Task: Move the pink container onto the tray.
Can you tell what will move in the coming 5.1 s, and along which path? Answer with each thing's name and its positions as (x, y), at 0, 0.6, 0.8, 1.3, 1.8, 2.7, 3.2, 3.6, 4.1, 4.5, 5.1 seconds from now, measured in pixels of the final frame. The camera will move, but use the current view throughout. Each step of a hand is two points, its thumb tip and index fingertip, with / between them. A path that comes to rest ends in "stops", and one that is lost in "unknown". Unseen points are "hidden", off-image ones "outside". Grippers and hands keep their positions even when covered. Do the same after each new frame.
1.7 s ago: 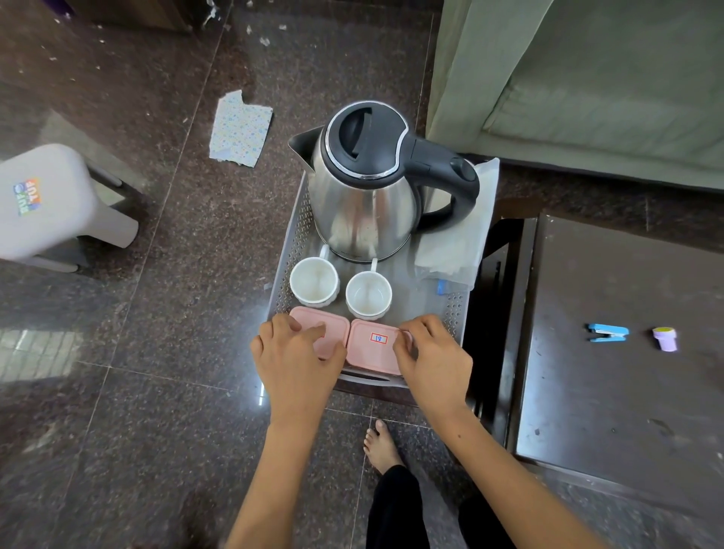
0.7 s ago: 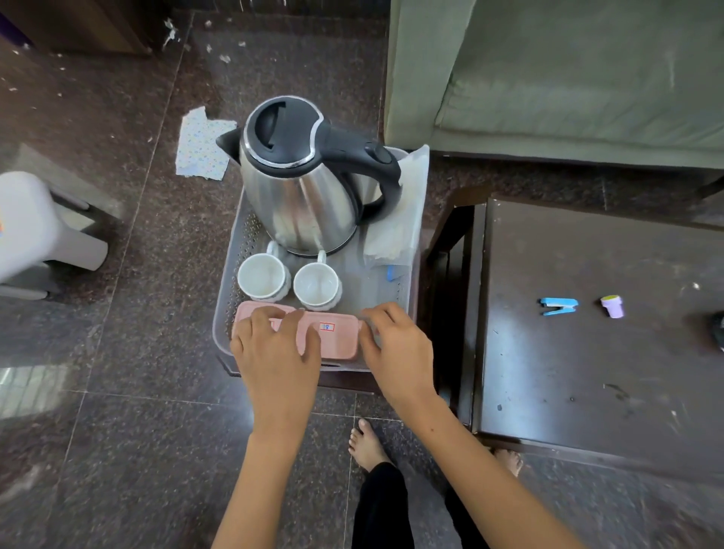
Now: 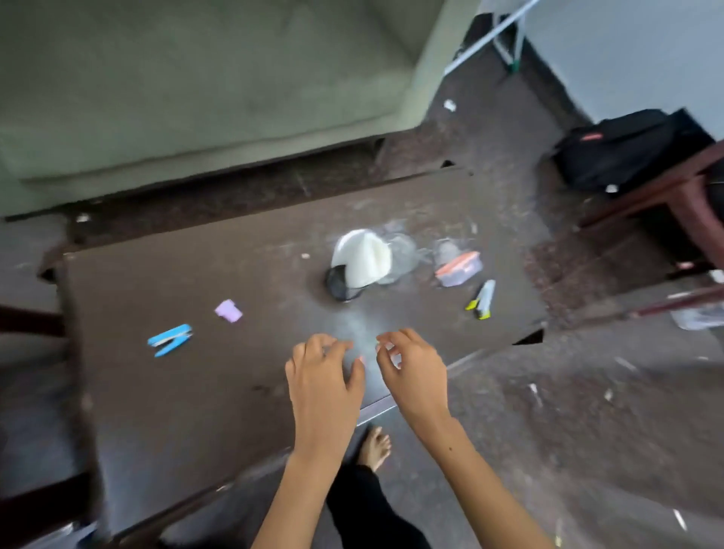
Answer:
pink lidded container: (458, 268) (482, 255) (473, 252) (461, 283) (440, 297) outside outside outside outside outside outside
grey and yellow stapler: (483, 299) (483, 299) (483, 299) (483, 299) (457, 303) (10, 448) outside outside outside outside outside
left hand: (368, 354)/(362, 345) (459, 297)/(452, 291) (461, 289)/(447, 286) (444, 292)/(431, 287) (423, 304)/(411, 297) outside outside outside outside outside outside
right hand: (390, 343)/(384, 339) (458, 264)/(473, 248) (458, 271)/(458, 258) (476, 293)/(477, 291) (451, 316)/(452, 308) outside outside outside outside outside outside

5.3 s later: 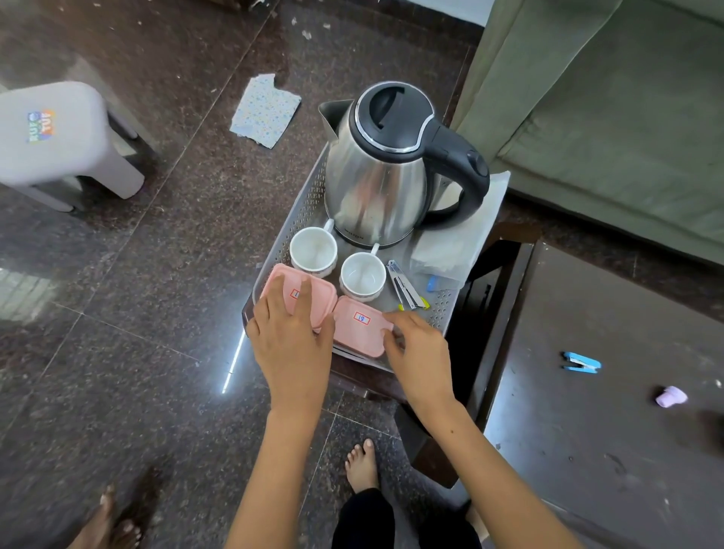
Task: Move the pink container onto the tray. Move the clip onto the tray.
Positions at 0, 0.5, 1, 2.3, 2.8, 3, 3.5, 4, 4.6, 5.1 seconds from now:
grey and yellow stapler: (405, 288) (405, 288) (405, 288) (405, 288) (405, 288) (405, 288) (405, 288) (405, 288) (405, 288) (393, 275)
small blue stapler: (581, 362) (581, 362) (581, 362) (587, 421) (526, 379) (455, 360) (367, 355) (383, 335) (399, 300) (390, 308)
small purple clip: (671, 396) (671, 396) (671, 396) hidden (584, 377) (520, 344) (412, 334) (405, 337) (397, 339) (397, 339)
left hand: (327, 322)/(304, 288) (363, 328)/(350, 301) (565, 395)/(561, 373) (626, 419)/(623, 420) (568, 375)/(560, 374) (486, 353)/(482, 354) (378, 345)/(379, 345) (381, 328)/(386, 330) (369, 326)/(372, 325) (372, 327)/(375, 326)
right hand: (387, 332)/(381, 319) (402, 330)/(397, 319) (606, 407)/(598, 379) (641, 450)/(635, 434) (587, 376)/(583, 367) (518, 345)/(515, 335) (408, 332)/(408, 320) (385, 356)/(385, 329) (402, 300)/(408, 289) (410, 309)/(393, 280)

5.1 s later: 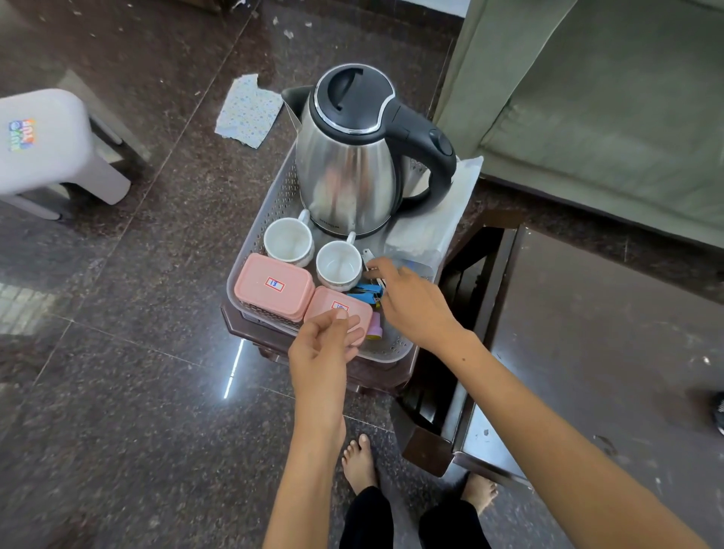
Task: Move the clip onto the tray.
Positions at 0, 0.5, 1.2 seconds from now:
grey and yellow stapler: (370, 263) (382, 263) (416, 281)
left hand: (343, 312)/(347, 312) (351, 316)/(355, 315) (460, 352)/(460, 339)
right hand: (387, 295)/(370, 267) (395, 286)/(385, 273) (487, 345)/(473, 331)

